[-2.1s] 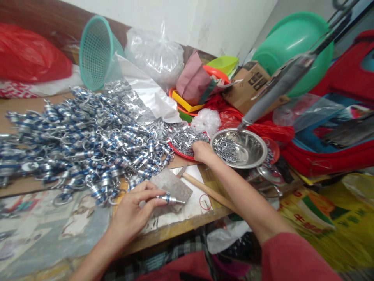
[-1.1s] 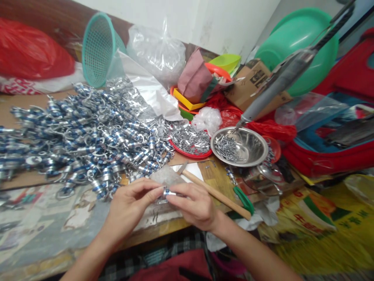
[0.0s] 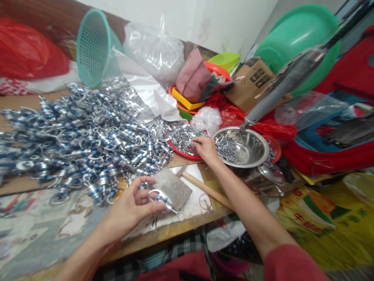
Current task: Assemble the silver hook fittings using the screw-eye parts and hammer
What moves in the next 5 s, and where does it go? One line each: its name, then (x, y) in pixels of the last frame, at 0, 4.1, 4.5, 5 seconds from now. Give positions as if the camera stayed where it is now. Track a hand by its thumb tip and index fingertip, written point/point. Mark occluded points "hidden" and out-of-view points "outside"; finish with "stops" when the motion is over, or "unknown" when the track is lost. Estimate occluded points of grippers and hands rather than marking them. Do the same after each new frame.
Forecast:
wooden-handled hammer: (209, 190) (203, 197) (210, 194) (210, 194)
silver hook fitting with blue bands: hidden hidden outside (95, 179)
left hand: (167, 201)/(156, 183) outside (21, 161)/(15, 166) (111, 179)/(102, 173)
right hand: (192, 145)/(188, 144) (199, 184)/(198, 173) (201, 155)/(200, 149) (194, 144)/(191, 146)

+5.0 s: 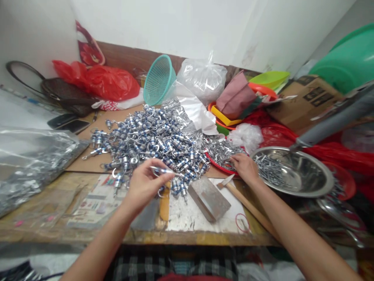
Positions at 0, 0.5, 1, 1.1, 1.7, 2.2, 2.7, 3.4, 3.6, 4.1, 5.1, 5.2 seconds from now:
silver hook fitting with blue bands: (164, 172) (204, 200) (206, 201) (208, 203) (208, 208) stops
left hand: (174, 174)/(167, 168) (208, 204)/(207, 195) (204, 202)/(204, 189) (205, 203)/(204, 189) (205, 201)/(206, 200) (205, 202)/(206, 202) (209, 201)/(198, 184) (206, 204)/(193, 193) stops
right hand: (231, 158)/(228, 160) (214, 196)/(208, 192) (209, 199)/(209, 193) (209, 199)/(212, 194) (218, 223)/(209, 217) (215, 217)/(205, 208) (230, 163)/(226, 163) (233, 163)/(227, 165) (228, 169)/(223, 170) (210, 196)/(205, 198) (206, 197)/(201, 196) (215, 193)/(211, 191)

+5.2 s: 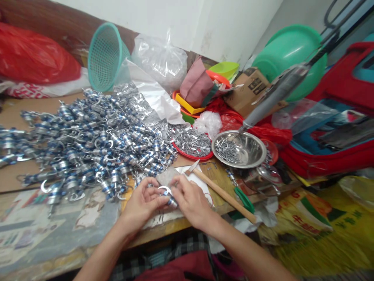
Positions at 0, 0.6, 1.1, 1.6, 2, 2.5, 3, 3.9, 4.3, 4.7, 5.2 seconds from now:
left hand: (171, 197)/(157, 187) (173, 197)/(158, 186) (171, 196)/(167, 191) (169, 195)/(172, 196) (168, 197)/(168, 187) (168, 198)/(176, 194) (171, 201)/(174, 199) (168, 196)/(158, 177) stops
right hand: (180, 183)/(177, 181) (209, 198)/(199, 181) (208, 192)/(203, 177) (190, 146)/(191, 144) (192, 163)/(185, 164) (179, 197)/(173, 199) (186, 208)/(176, 208) (193, 160)/(188, 158) (197, 148)/(191, 145) (181, 188)/(178, 192) (188, 178)/(183, 172)

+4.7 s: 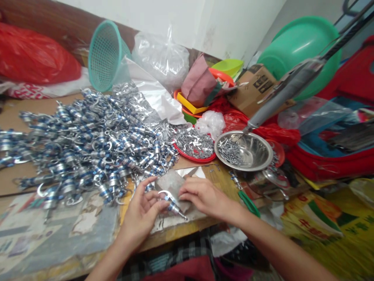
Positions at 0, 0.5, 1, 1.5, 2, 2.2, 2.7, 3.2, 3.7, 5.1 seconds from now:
silver hook fitting with blue bands: (173, 207) (172, 207) (173, 206) (172, 207) (175, 203) (174, 199) (174, 203) (176, 210) (174, 206) (169, 202)
left hand: (168, 198)/(157, 179) (168, 199)/(157, 178) (168, 199)/(156, 178) (168, 199)/(164, 188) (169, 196)/(172, 198) (169, 199)/(173, 197) (171, 206)/(174, 190) (170, 208)/(175, 207) (172, 211)/(172, 198) (170, 203)/(165, 182)
right hand: (181, 193)/(178, 197) (188, 182)/(184, 176) (213, 201)/(205, 181) (209, 199)/(203, 182) (196, 153)/(190, 152) (196, 150)/(191, 148) (185, 203)/(176, 208) (186, 218)/(181, 211) (182, 215)/(175, 209) (179, 208)/(166, 204)

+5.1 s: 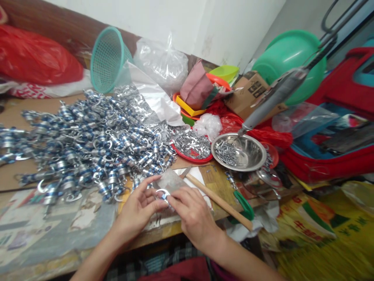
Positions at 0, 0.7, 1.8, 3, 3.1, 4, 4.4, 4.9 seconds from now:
wooden-handled hammer: (215, 197) (214, 190) (208, 187) (215, 191) stops
silver hook fitting with blue bands: (167, 198) (170, 202) outside hidden hidden hidden hidden hidden
silver hook fitting with blue bands: (50, 195) (50, 195) (36, 196) (168, 192) (168, 192) (171, 194) (172, 200) (171, 202)
left hand: (167, 199)/(163, 180) (167, 199)/(159, 177) (54, 195)/(44, 192) (165, 189)/(160, 179) (165, 189)/(161, 180) (166, 193)/(164, 194) (168, 199)/(168, 203) (168, 197)/(168, 198)
right hand: (176, 204)/(163, 200) (209, 194)/(202, 179) (199, 172)/(195, 168) (171, 185)/(168, 172) (172, 184)/(165, 171) (184, 207)/(171, 204) (184, 205)/(168, 199) (179, 216)/(169, 210)

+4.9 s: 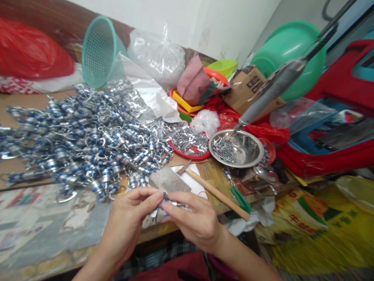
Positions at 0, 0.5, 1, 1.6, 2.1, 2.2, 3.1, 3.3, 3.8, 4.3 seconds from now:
wooden-handled hammer: (213, 190) (213, 190) (213, 190) (213, 190) (213, 190) (213, 190) (210, 210) (215, 216) (207, 187) (207, 187)
left hand: (163, 195)/(162, 196) (164, 199)/(164, 202) (164, 198)/(154, 178) (165, 195)/(154, 174) (166, 195)/(152, 173) (166, 196)/(152, 173) (165, 196)/(146, 172) (165, 197)/(145, 172) (163, 196)/(167, 198) (163, 199)/(167, 193)
right hand: (174, 215)/(163, 208) (177, 212)/(164, 212) (169, 203)/(164, 196) (191, 149)/(188, 146) (164, 192)/(160, 194) (159, 191)/(156, 192) (202, 207)/(184, 189) (203, 209)/(188, 192) (195, 150)/(192, 150) (190, 150)/(186, 148)

